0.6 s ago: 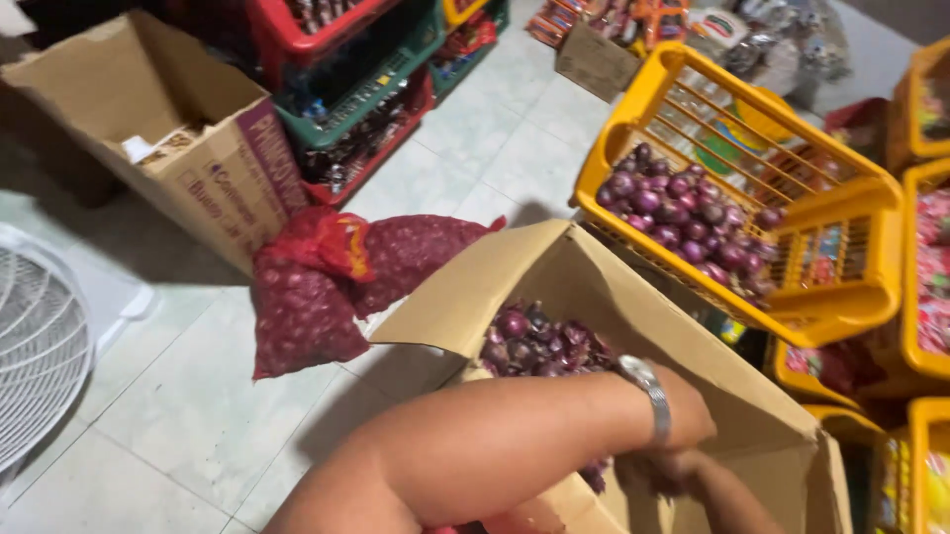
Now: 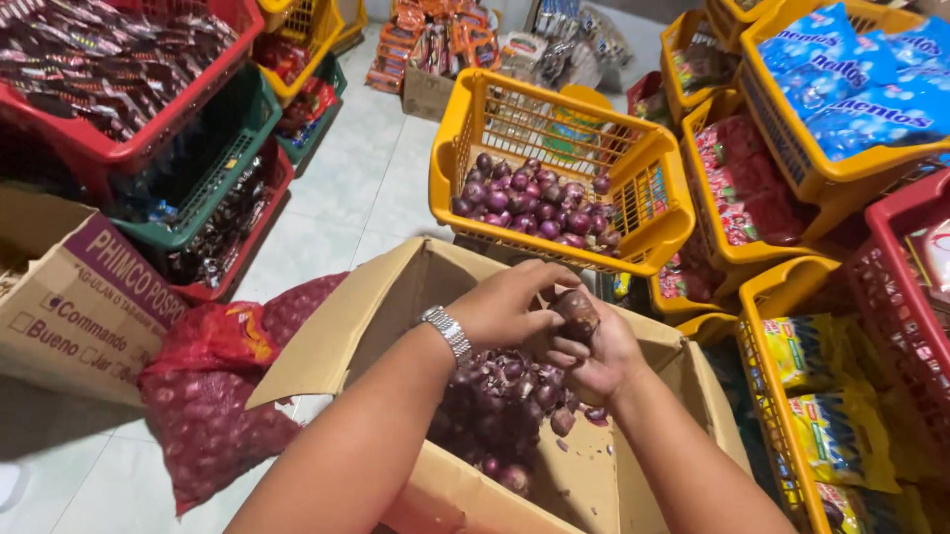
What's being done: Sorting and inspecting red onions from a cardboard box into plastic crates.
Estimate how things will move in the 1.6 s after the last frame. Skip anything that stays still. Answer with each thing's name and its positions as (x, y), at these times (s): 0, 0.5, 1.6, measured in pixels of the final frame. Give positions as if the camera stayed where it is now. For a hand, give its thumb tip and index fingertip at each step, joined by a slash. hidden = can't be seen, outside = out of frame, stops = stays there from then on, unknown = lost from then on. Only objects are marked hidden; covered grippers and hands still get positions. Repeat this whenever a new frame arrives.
left hand: (556, 322)/(575, 283) (557, 319)/(568, 284) (543, 339)/(546, 324)
right hand: (583, 285)/(565, 304) (575, 271)/(557, 298) (554, 436)/(556, 433)

